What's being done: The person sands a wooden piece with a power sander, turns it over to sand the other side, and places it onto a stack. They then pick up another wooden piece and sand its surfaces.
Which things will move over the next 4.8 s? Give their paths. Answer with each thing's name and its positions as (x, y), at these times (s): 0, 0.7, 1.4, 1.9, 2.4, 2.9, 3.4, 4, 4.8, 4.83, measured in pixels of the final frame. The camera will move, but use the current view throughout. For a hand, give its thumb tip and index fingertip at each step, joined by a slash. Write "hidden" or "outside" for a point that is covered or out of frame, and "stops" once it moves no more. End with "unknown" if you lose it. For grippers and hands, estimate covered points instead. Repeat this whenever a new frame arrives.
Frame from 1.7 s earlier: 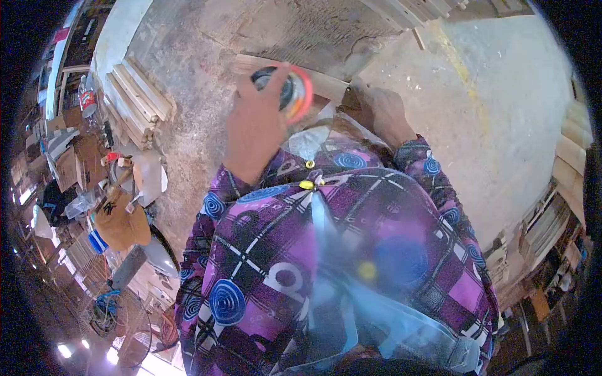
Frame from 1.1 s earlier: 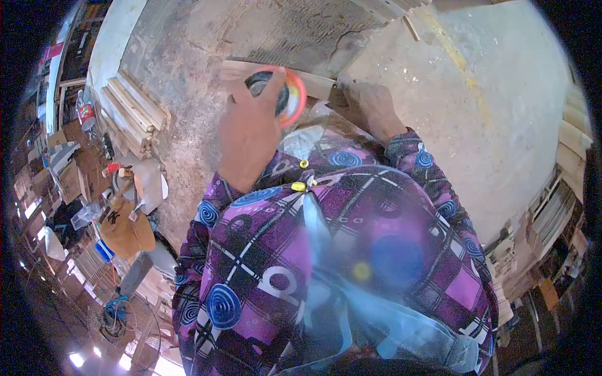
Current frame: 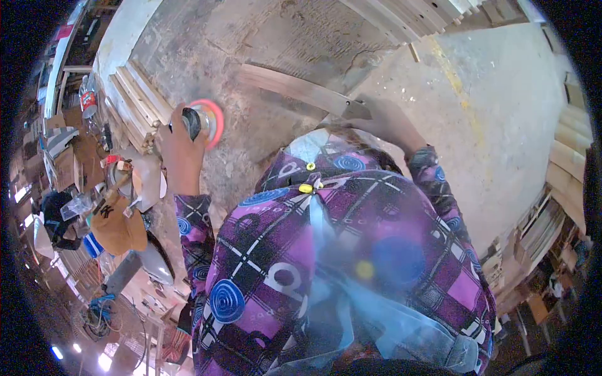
orbital power sander with red pad: (201, 124) (214, 122) (209, 122) (210, 121) (212, 120) (210, 121) (210, 121) (210, 122) (203, 128) (201, 130)
curved wooden slat with holes: (301, 90) (308, 81) (290, 80) (283, 84) (282, 70) outside outside outside (328, 10) (328, 10)
left hand: (199, 130)/(181, 103) (218, 132)/(192, 108) (213, 126)/(181, 111) (211, 128)/(182, 115) (211, 131)/(182, 112) (209, 134)/(182, 115) (209, 134)/(180, 114) (209, 132)/(182, 113) (176, 132)/(162, 120) (169, 133)/(154, 124)
right hand: (350, 121)/(361, 104) (378, 108)/(373, 103) (341, 118)/(338, 82) (339, 117)/(331, 84) (339, 109)/(338, 81) (358, 33)/(361, 2) (351, 32)/(348, 10) (353, 26)/(362, 14) (318, 79)/(327, 86) (321, 77)/(330, 84)

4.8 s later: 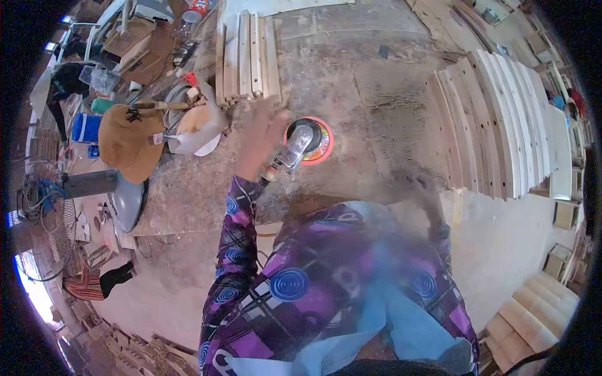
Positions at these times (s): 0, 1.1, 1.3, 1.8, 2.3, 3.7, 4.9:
orbital power sander with red pad: (307, 142) (307, 142) (307, 142) (307, 142) (312, 141) (401, 169) (389, 125)
curved wooden slat with holes: (245, 55) (244, 62) (249, 65) (358, 84) (400, 145) (415, 162) (415, 175)
left hand: (291, 122)/(278, 100) (240, 91)/(246, 89) (248, 96)/(254, 98) (379, 173)/(371, 146) (315, 143)/(312, 115) (416, 182)/(427, 160) (403, 136)/(413, 114)
right hand: (411, 178)/(409, 185) (420, 174)/(417, 181) (415, 175)/(412, 181) (390, 125)/(385, 119) (395, 173)/(402, 167) (398, 211)/(405, 199) (399, 206)/(402, 200)

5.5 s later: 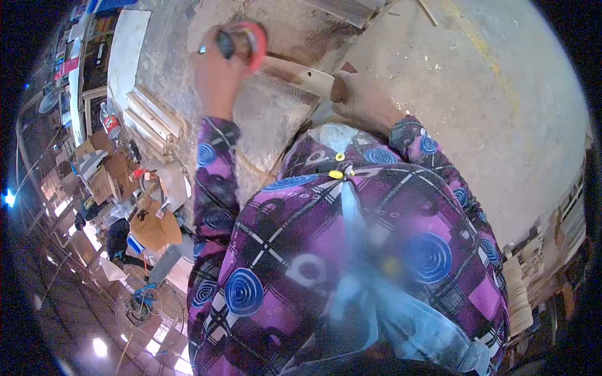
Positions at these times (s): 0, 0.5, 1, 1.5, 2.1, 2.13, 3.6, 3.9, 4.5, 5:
orbital power sander with red pad: (240, 47) (247, 53) (267, 62) (209, 51) (203, 50) (208, 48) (219, 79) (215, 82) (214, 75) (234, 82)
curved wooden slat with holes: (284, 70) (285, 72) (299, 74) (277, 68) (279, 68) stops
left hand: (238, 51)/(216, 28) (246, 59)/(223, 38) (271, 67)/(245, 43) (212, 49)/(187, 34) (204, 47)/(179, 35) (206, 47)/(182, 34) (223, 85)/(201, 61) (216, 87)/(199, 61) (214, 79)/(200, 50) (232, 90)/(221, 58)

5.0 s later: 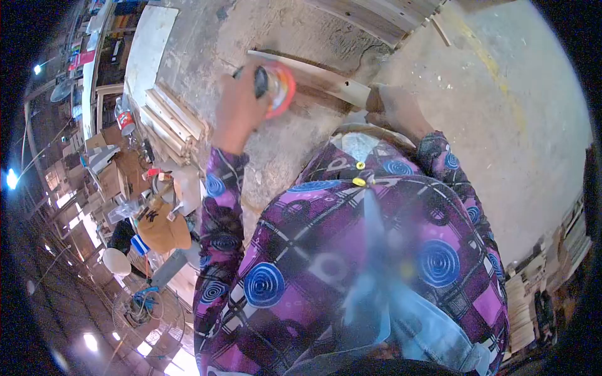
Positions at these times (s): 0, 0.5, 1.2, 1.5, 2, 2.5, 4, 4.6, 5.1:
orbital power sander with red pad: (270, 87) (326, 99) (333, 102) (333, 100) (357, 101) (375, 107) (363, 99) (305, 69) (314, 77)
curved wooden slat with holes: (314, 76) (313, 73) (326, 78) (324, 77) (330, 81) (325, 80) (319, 78) (327, 88) (332, 93)
left hand: (267, 95)/(259, 62) (323, 118)/(325, 76) (327, 117)/(333, 81) (324, 113)/(335, 75) (349, 115)/(361, 79) (360, 122)/(380, 88) (359, 118)/(365, 77) (308, 78)/(289, 47) (314, 89)/(299, 54)
right hand: (369, 116)/(373, 102) (369, 115)/(369, 96) (382, 99)/(369, 100) (379, 98)/(367, 100) (418, 75)/(374, 92) (420, 72)/(372, 87) (413, 73)/(367, 88) (363, 123)/(365, 102) (363, 122)/(363, 103)

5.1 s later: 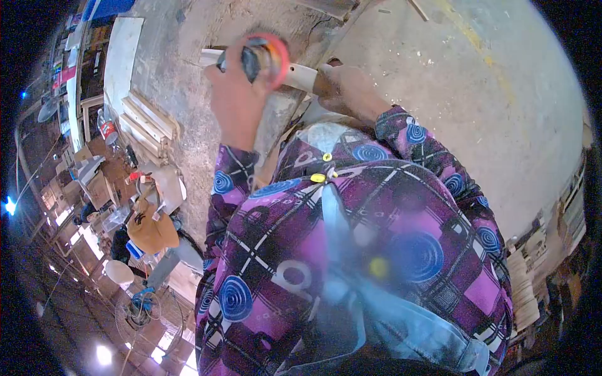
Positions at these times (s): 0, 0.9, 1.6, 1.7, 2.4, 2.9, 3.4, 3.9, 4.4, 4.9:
orbital power sander with red pad: (261, 61) (242, 65) (268, 51) (268, 50) (216, 61) (259, 101) (247, 98) (246, 98) (251, 98) (257, 98)
curved wooden slat with holes: (288, 75) (275, 71) (285, 76) (286, 76) (263, 71) stops
left hand: (262, 73)/(242, 41) (248, 72)/(222, 48) (273, 58)/(251, 30) (271, 59)/(248, 31) (221, 64)/(201, 42) (257, 112)/(237, 80) (246, 108)/(227, 75) (248, 107)/(231, 74) (250, 108)/(232, 73) (255, 108)/(239, 75)

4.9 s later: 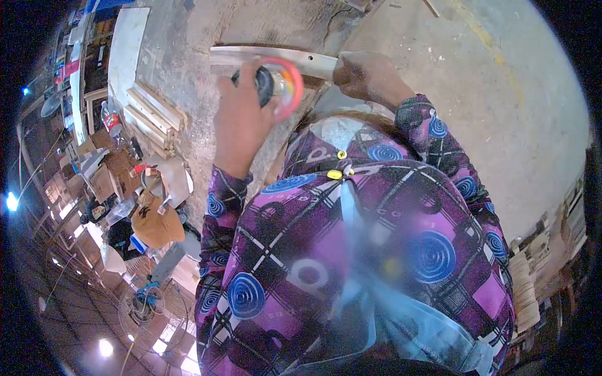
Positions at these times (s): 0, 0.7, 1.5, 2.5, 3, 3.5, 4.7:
orbital power sander with red pad: (274, 88) (258, 80) (257, 82) (211, 50) (229, 44) (204, 55) (261, 51)
curved wooden slat with holes: (280, 56) (284, 60) (283, 61) (280, 62) (282, 62) (278, 61) (305, 66)
left hand: (271, 99)/(255, 63) (263, 89)/(239, 56) (259, 91)/(236, 58) (213, 47)/(186, 36) (236, 47)/(207, 27) (211, 52)/(183, 42) (263, 58)/(240, 35)

